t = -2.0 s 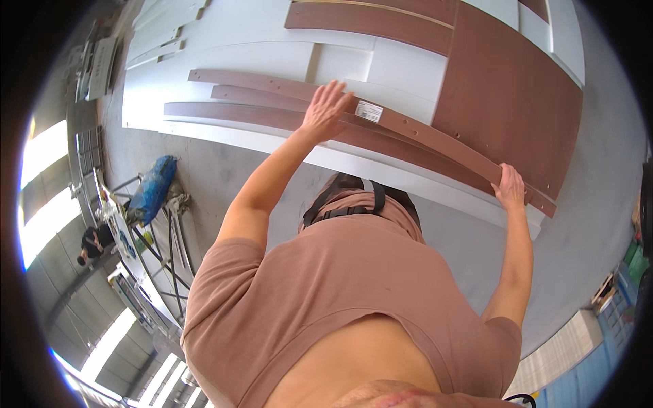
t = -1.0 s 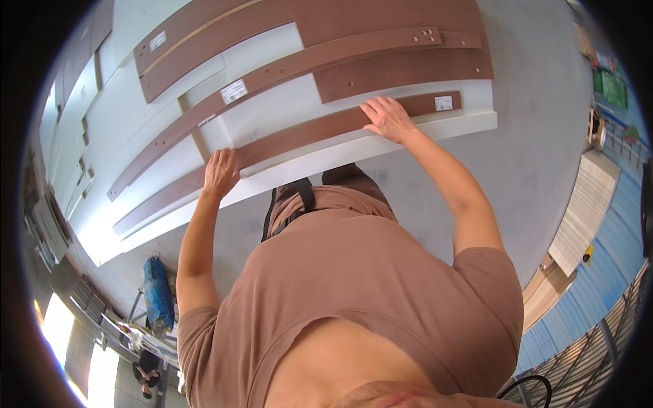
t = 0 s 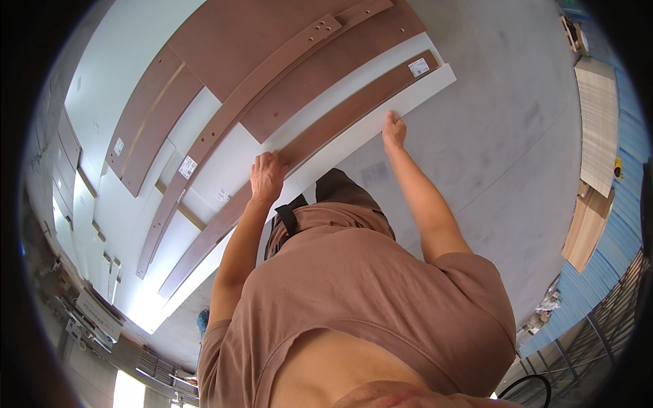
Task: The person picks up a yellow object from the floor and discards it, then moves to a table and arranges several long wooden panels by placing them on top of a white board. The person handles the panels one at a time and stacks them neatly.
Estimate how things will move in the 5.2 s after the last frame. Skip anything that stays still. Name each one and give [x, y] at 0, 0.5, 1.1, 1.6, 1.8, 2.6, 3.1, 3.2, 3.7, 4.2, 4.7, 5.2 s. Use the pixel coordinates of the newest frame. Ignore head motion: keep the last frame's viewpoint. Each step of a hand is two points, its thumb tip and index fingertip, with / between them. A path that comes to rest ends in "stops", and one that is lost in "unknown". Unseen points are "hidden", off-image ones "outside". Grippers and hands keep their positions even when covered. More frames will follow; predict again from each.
brown drilled strip with a middle label: [201, 149] [201, 149] [201, 149] [201, 149] [201, 149] [201, 149] [201, 149] [201, 149] [201, 149] [201, 188] [200, 176] [248, 200]
brown strip with an end label: [276, 166] [285, 161] [284, 149] [285, 139] [281, 144] [274, 159] [261, 210] [266, 208] [270, 201] stops
long white strip: [287, 189] [298, 180] [305, 166] [313, 159] [304, 160] [293, 173] [271, 229] [281, 220] stops
left hand: [285, 168]/[277, 152] [312, 142]/[309, 128] [319, 126]/[316, 114] [331, 136]/[318, 101] [342, 154]/[334, 111] [342, 157]/[340, 117] [359, 176]/[350, 138] [366, 179]/[352, 139] [360, 194]/[324, 159] [357, 184]/[324, 160] [193, 181]/[202, 174] [243, 204]/[248, 202]
right hand: [389, 111]/[388, 120] [390, 112]/[390, 120] [388, 105]/[388, 112] [400, 94]/[422, 97] [431, 86]/[447, 83] [423, 84]/[425, 75] [429, 101]/[432, 91] [430, 96]/[439, 82] [306, 102]/[284, 74] [298, 88]/[280, 69] [305, 102]/[289, 75] [357, 124]/[343, 100]

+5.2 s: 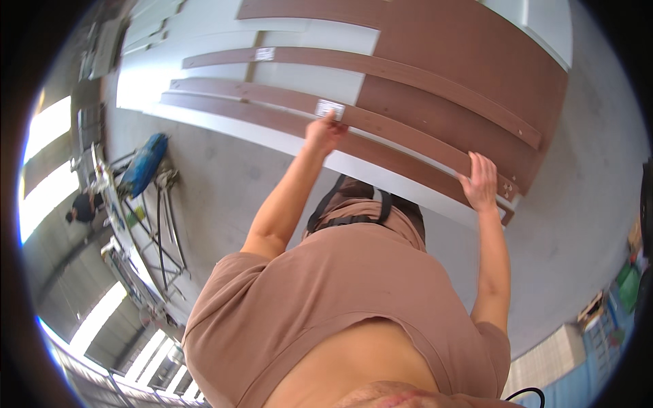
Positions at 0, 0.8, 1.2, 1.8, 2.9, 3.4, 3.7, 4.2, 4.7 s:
brown drilled strip with a middle label: [349, 115] [380, 114] [384, 110] [394, 36] [431, 33] stops
brown drilled strip with an off-centre label: [329, 58] [329, 58] [329, 58] [329, 58] [334, 105] [356, 105] [359, 103] [362, 101] [324, 116]
brown strip with an end label: [335, 140] [335, 140] [335, 140] [335, 140] [335, 140] [335, 140] [335, 140] [335, 140] [312, 131]
left hand: [330, 110]/[335, 114] [345, 106]/[349, 107] [349, 102]/[350, 104] [362, 34]/[368, 38] [341, 112]/[349, 107] [346, 104]/[356, 97] [349, 101]/[359, 93] [362, 106]/[355, 92] [347, 118]/[326, 104]
right hand: [459, 173]/[473, 152] [464, 173]/[478, 156] [469, 166]/[483, 150] [498, 99]/[511, 85] [466, 182]/[480, 163] [462, 176]/[476, 162] [466, 167]/[480, 153] [515, 180]/[522, 188] [506, 183]/[506, 186]

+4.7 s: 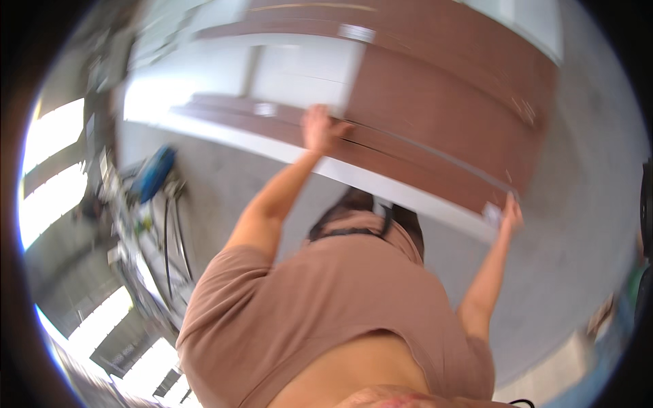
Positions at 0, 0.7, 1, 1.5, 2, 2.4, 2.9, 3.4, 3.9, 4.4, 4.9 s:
brown drilled strip with a middle label: [377, 39] [377, 39] [377, 39] [377, 39] [377, 39] [377, 39] [377, 39] [377, 39] [400, 57] [369, 97] [297, 81]
brown drilled strip with an off-centre label: [326, 121] [370, 122] [382, 114] [393, 115] [394, 114] [400, 116] [384, 119] [341, 114] [299, 131] stops
brown strip with an end label: [316, 139] [350, 137] [358, 129] [364, 126] [368, 126] [375, 126] [372, 132] [330, 132] [282, 142] stops
left hand: [349, 124]/[329, 111] [375, 129]/[349, 106] [372, 118]/[347, 96] [369, 113]/[344, 91] [374, 117]/[349, 92] [374, 117]/[350, 92] unknown
right hand: [510, 195]/[510, 200] [523, 216]/[523, 219] [528, 216]/[525, 217] [519, 215]/[518, 213] [515, 213]/[521, 212] [518, 212]/[525, 211] [518, 216]/[522, 214] [506, 151]/[523, 141] [491, 115]/[502, 98] [454, 175]/[468, 159] [376, 127]/[385, 108]

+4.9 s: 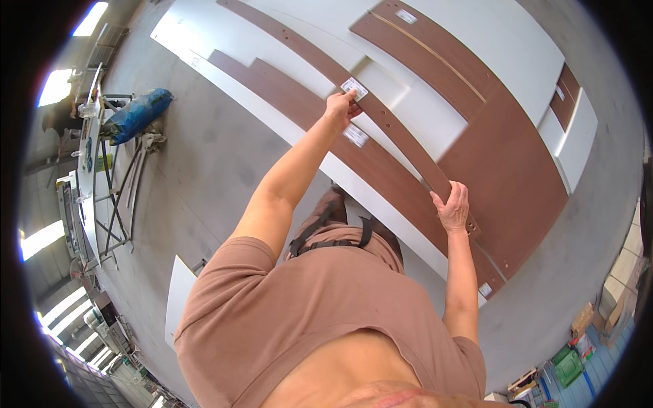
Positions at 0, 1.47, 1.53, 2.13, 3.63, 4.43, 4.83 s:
brown drilled strip with a middle label: [368, 103] [358, 87] [358, 89] [367, 86] [366, 77] [376, 78] [365, 63]
left hand: [356, 92]/[359, 95] [345, 81]/[348, 82] [346, 82]/[349, 84] [354, 78]/[353, 84] [358, 78]/[354, 80] [367, 80]/[357, 73] [351, 65]/[342, 60]
right hand: [437, 198]/[454, 185] [423, 171]/[441, 159] [423, 173]/[441, 161] [431, 169]/[448, 157] [432, 155]/[448, 141] [436, 160]/[452, 147] [431, 142]/[450, 129]

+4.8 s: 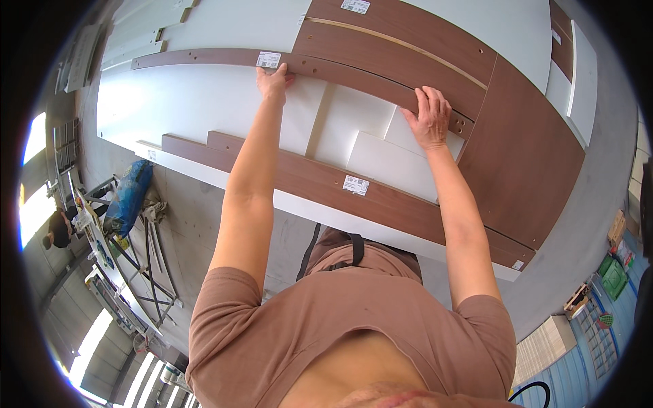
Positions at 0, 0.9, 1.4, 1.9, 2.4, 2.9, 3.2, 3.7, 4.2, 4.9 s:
brown drilled strip with a middle label: [294, 64] [304, 64] [297, 75] [300, 75] [305, 76] [306, 90] stops
left hand: [286, 65]/[275, 65] [292, 67]/[279, 65] [307, 74]/[295, 72] [305, 74]/[292, 71] [306, 69]/[287, 67] [296, 92]/[268, 90] [289, 211]/[276, 207] [318, 242]/[313, 239] [282, 238]/[280, 236] [262, 237]/[263, 235]
right hand: [404, 111]/[419, 89] [434, 127]/[457, 99] [446, 135]/[467, 110] [442, 130]/[461, 107] [440, 131]/[459, 111] [437, 129]/[455, 108] [424, 147]/[437, 127] [375, 199]/[375, 179] [347, 185]/[342, 163] [336, 164]/[324, 146]

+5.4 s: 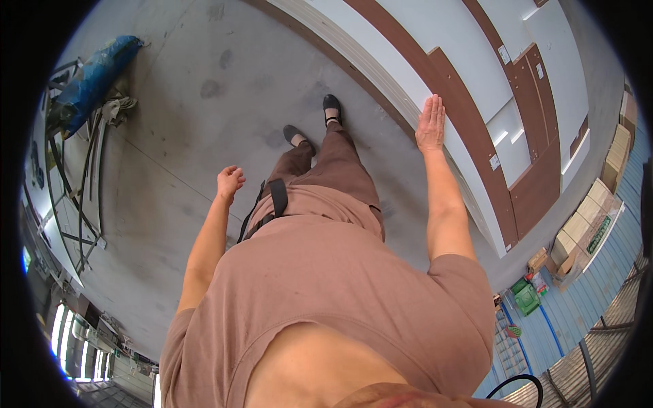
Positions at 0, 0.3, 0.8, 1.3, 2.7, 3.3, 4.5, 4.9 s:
left hand: [240, 169]/[237, 167] [263, 166]/[259, 164] [295, 165]/[293, 164] [233, 159]/[232, 161] [185, 215]/[190, 214] [192, 266]/[194, 266] [122, 273]/[123, 272] [113, 252]/[115, 251]
right hand: [421, 114]/[431, 97] [435, 138]/[442, 121] [422, 126]/[428, 106] [318, 83]/[320, 72] [169, 113]/[170, 107] [138, 211]/[139, 205] [106, 244]/[106, 238] [89, 229]/[88, 223]

